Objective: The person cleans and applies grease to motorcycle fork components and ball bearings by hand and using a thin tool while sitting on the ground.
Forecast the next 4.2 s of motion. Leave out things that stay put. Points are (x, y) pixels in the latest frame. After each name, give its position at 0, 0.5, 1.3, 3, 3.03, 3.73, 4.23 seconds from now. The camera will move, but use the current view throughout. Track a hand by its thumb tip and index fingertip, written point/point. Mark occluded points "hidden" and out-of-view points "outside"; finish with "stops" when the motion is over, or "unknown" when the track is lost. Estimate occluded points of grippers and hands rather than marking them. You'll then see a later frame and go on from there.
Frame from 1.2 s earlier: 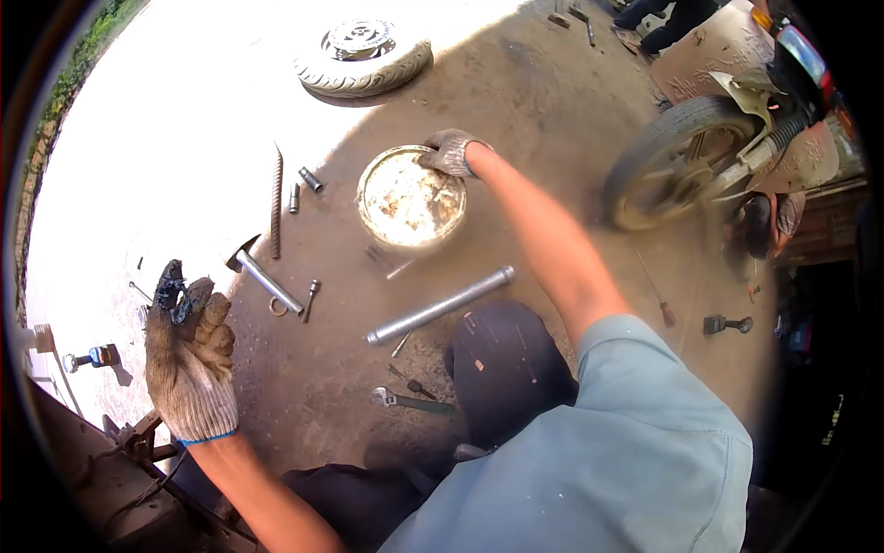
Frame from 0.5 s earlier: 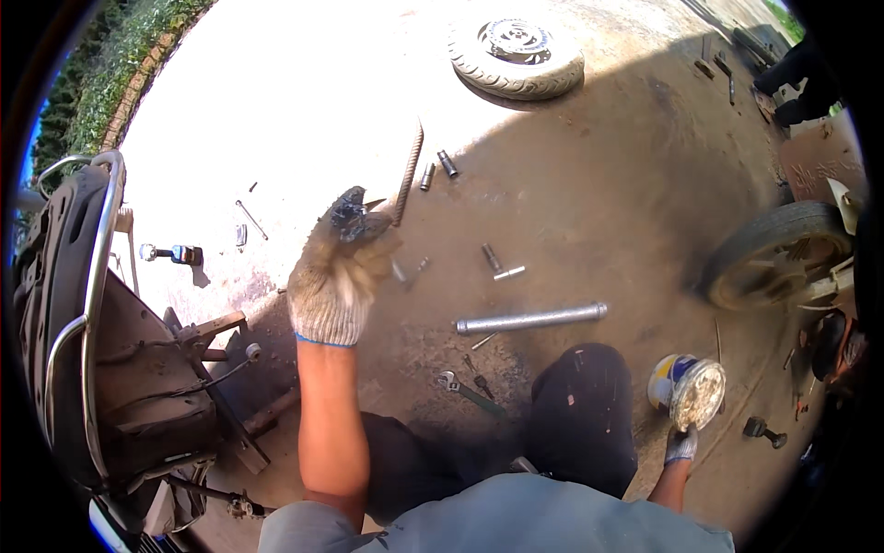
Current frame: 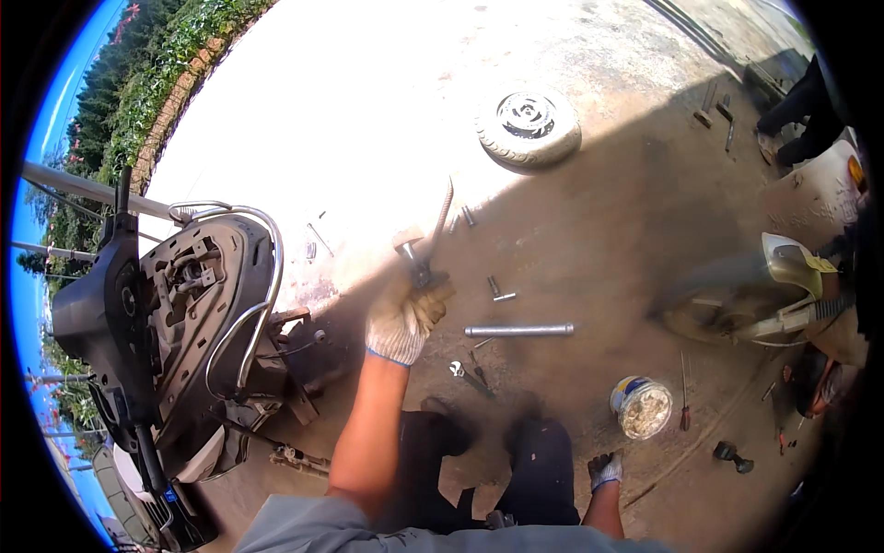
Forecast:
left hand: (405, 265)/(426, 257) outside (131, 42)/(153, 39) (84, 284)/(87, 283) (82, 286)/(85, 286) (87, 318)/(92, 332) (67, 346)/(84, 363)
right hand: (622, 449)/(610, 455) (692, 464)/(687, 480) (487, 2)/(497, 3) (163, 202)/(161, 197) (158, 214)/(156, 208) (77, 341)/(76, 347) (79, 358)/(80, 365)

